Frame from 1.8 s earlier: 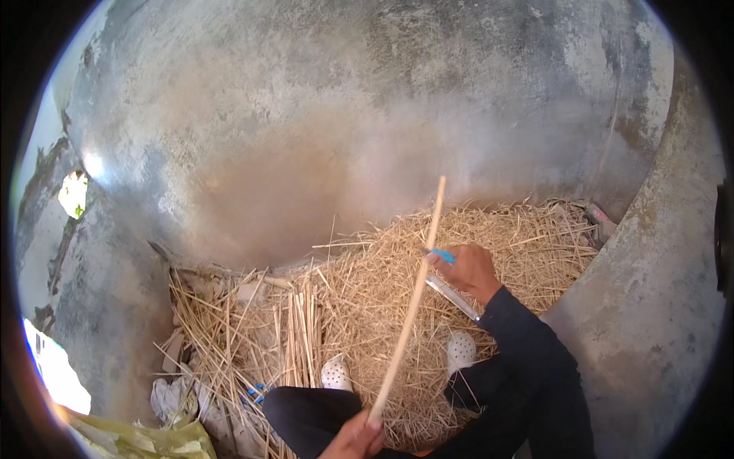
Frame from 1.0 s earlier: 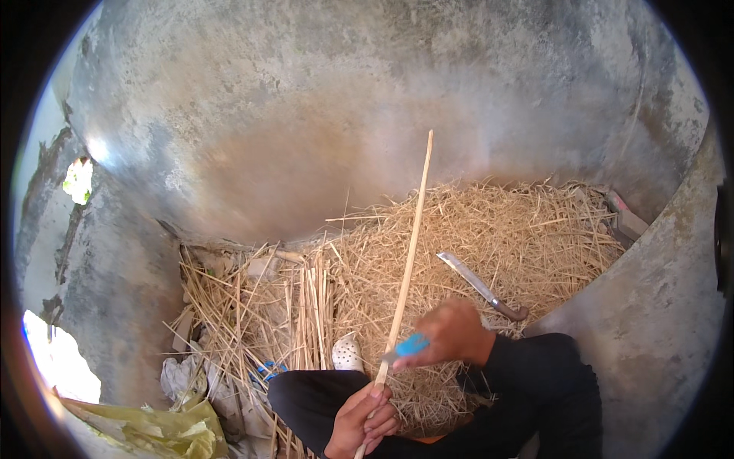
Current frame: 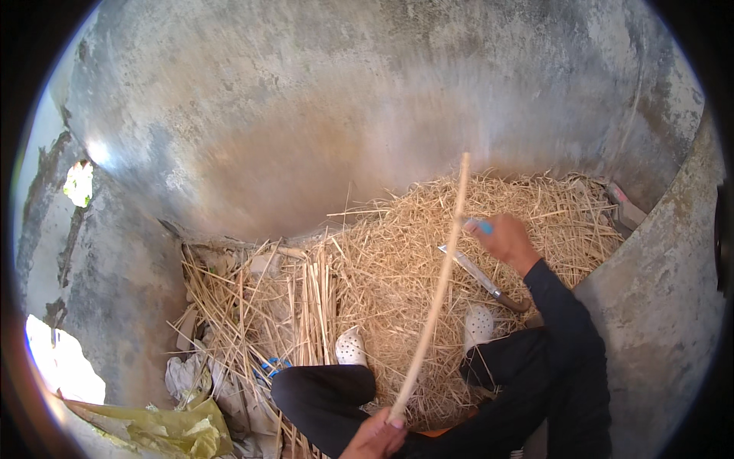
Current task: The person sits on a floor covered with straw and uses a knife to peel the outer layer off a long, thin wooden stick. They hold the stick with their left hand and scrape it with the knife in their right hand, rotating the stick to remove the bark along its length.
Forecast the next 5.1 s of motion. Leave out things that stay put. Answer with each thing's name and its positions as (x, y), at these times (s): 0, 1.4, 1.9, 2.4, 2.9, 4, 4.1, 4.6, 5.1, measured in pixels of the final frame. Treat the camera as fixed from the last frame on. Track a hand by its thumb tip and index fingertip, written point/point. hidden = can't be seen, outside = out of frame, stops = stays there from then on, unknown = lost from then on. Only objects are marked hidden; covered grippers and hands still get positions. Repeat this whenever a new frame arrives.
long thin wooden stick: (438, 303) (499, 297) (402, 278) (419, 281) (455, 302) (427, 290) (431, 290) (405, 289) (420, 293)
blue utility knife: (482, 226) (501, 200) (426, 300) (449, 250) (509, 197) (457, 238) (461, 238) (428, 292) (458, 223)
left hand: (392, 413)/(400, 416) (402, 426)/(405, 426) (379, 382)/(386, 397) (394, 394)/(397, 405) (409, 413)/(414, 421) (392, 397)/(396, 407) (392, 399)/(396, 409) (390, 387)/(390, 398) (395, 407)/(399, 415)
right hand: (464, 230)/(492, 246) (484, 199)/(502, 223) (411, 318)/(445, 295) (433, 264)/(471, 254) (492, 192)/(514, 216) (427, 271)/(450, 268) (426, 277)/(451, 273) (413, 308)/(453, 286) (447, 227)/(479, 231)

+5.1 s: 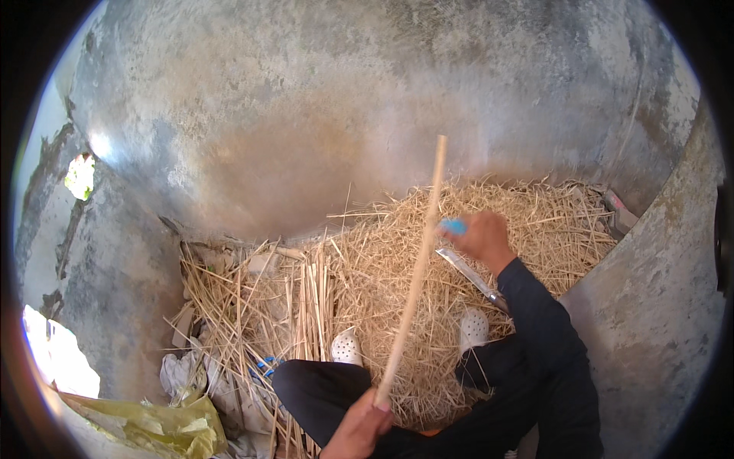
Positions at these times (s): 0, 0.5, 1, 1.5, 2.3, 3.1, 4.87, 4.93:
long thin wooden stick: (415, 293) (407, 293) (388, 282) (394, 288) (410, 285) (408, 274) (407, 281) (407, 285)
blue utility knife: (453, 226) (475, 213) (408, 307) (413, 303) (456, 238) (432, 254) (425, 297) (430, 286)
left hand: (390, 403)/(394, 412) (376, 391)/(382, 409) (362, 367)/(370, 392) (368, 377)/(375, 402) (386, 385)/(391, 405) (381, 382)/(388, 395) (371, 383)/(377, 408) (374, 384)/(380, 409)
right hand: (442, 229)/(474, 234) (456, 211)/(483, 236) (393, 336)/(426, 312) (398, 325)/(435, 301) (446, 244)/(469, 254) (421, 267)/(452, 260) (405, 339)/(437, 312) (413, 304)/(447, 287)

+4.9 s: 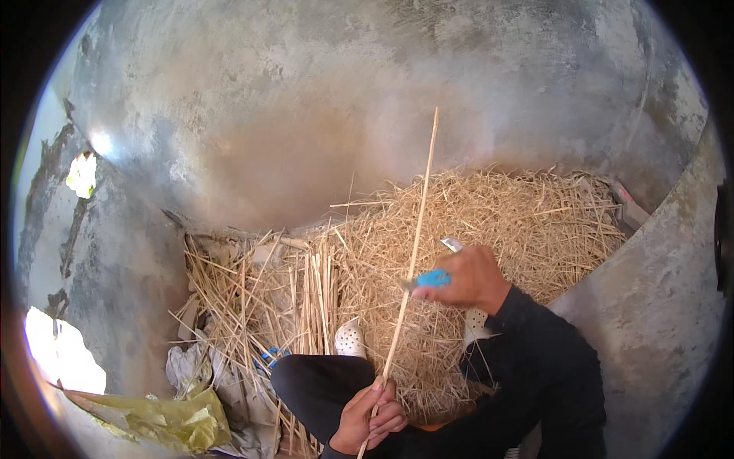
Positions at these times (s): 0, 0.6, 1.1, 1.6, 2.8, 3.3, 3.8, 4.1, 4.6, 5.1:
long thin wooden stick: (409, 278) (400, 282) (407, 283) (441, 298) (401, 282) (463, 290) (400, 272) (402, 281) (431, 279) (414, 273)
blue utility knife: (432, 279) (425, 286) (434, 271) (490, 197) (430, 268) (514, 175) (414, 303) (427, 272) (460, 212) (441, 258)
left hand: (375, 379)/(380, 405) (374, 383)/(382, 404) (383, 374)/(389, 394) (402, 407)/(406, 420) (383, 380)/(386, 392) (420, 404)/(422, 405) (376, 371)/(386, 356) (378, 385)/(382, 362) (393, 403)/(405, 385) (383, 390)/(394, 373)
right hand: (415, 298)/(451, 279) (409, 307)/(441, 287) (419, 288)/(452, 271) (477, 195)/(504, 214) (413, 287)/(449, 266) (498, 171)/(524, 191) (402, 326)/(438, 305) (412, 290)/(448, 279) (438, 225)/(467, 233) (425, 271)/(454, 266)

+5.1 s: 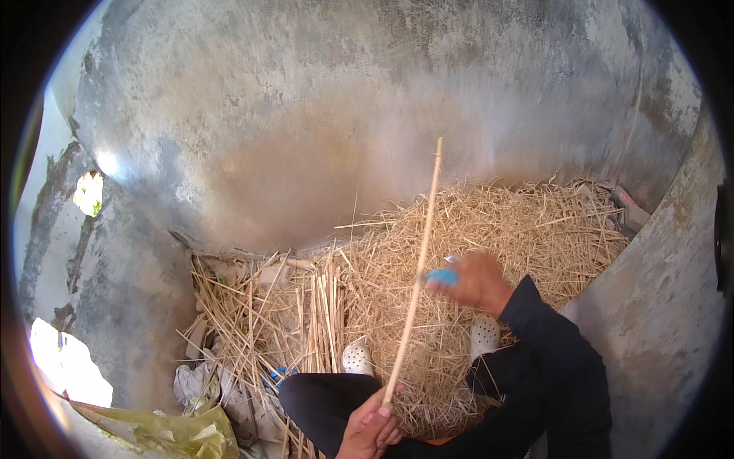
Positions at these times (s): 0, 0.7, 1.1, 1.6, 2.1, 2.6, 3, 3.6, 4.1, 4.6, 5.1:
long thin wooden stick: (416, 293) (393, 296) (417, 294) (428, 302) (433, 301) (460, 316) (387, 296) (419, 303) (401, 306) (453, 328) (395, 308)
blue utility knife: (443, 277) (418, 320) (434, 314) (454, 264) (471, 234) (512, 213) (416, 333) (452, 262) (430, 284) (459, 252) (484, 223)
left hand: (388, 405)/(399, 389) (377, 395)/(392, 378) (391, 401)/(400, 382) (400, 407)/(402, 386) (401, 415)/(406, 390) (414, 436)/(419, 409) (375, 397)/(368, 372) (397, 417)/(396, 392) (391, 415)/(387, 392) (415, 446)/(417, 427) (373, 409)/(374, 383)
right hand: (427, 290)/(456, 284) (405, 345)/(438, 310) (418, 336)/(449, 314) (437, 278)/(449, 271) (450, 241)/(476, 250) (494, 204)/(513, 228) (404, 347)/(437, 326) (435, 275)/(468, 278) (412, 302)/(448, 283) (514, 184)/(526, 214) (467, 233)/(476, 248)

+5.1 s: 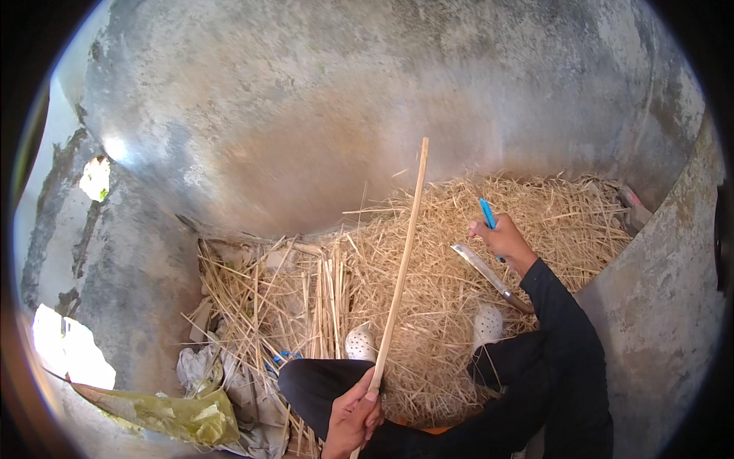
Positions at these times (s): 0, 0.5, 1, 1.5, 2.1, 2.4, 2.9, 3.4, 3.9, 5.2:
long thin wooden stick: (398, 293) (401, 293) (375, 291) (405, 295) (407, 305) (405, 295) (401, 301) (400, 296) (431, 306) (419, 301)
blue utility knife: (487, 213) (435, 289) (444, 284) (439, 273) (441, 254) (435, 275) (425, 302) (436, 241) (471, 186) (450, 252)
left hand: (373, 393)/(376, 368) (378, 384)/(380, 359) (364, 368)/(374, 350) (386, 381)/(387, 358) (395, 401)/(387, 374) (391, 403)/(388, 381) (389, 403)/(390, 379) (391, 398)/(384, 373) (403, 427)/(406, 411) (395, 400)/(393, 374)
right hand: (471, 223)/(479, 238) (431, 295)/(448, 293) (429, 301)/(435, 295) (419, 300)/(455, 290) (422, 268)/(456, 268) (419, 285)/(446, 283) (413, 307)/(448, 300) (420, 256)/(453, 244) (454, 192)/(485, 208) (425, 290)/(455, 282)

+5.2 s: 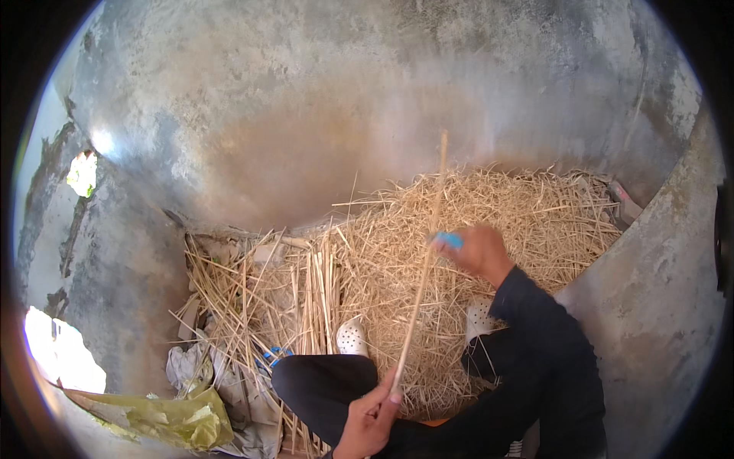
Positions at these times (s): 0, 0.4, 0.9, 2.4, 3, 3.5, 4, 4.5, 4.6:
long thin wooden stick: (421, 289) (415, 287) (463, 293) (401, 270) (417, 268) (442, 285) (423, 274) (403, 264) (400, 261)
blue utility knife: (450, 240) (438, 257) (499, 184) (419, 289) (446, 242) (498, 192) (445, 251) (434, 283) (431, 287)
left hand: (399, 392)/(396, 365) (401, 401)/(399, 382) (425, 418)/(424, 402) (375, 376)/(389, 358) (394, 382)/(403, 363) (403, 397)/(413, 381) (395, 389)/(400, 368) (383, 392)/(386, 368) (377, 389)/(381, 366)
right hand: (426, 278)/(454, 271) (423, 272)/(454, 261) (483, 180)/(507, 205) (405, 311)/(440, 293) (429, 259)/(464, 246) (480, 188)/(507, 214) (427, 271)/(458, 260) (422, 293)/(454, 281) (415, 312)/(448, 289)

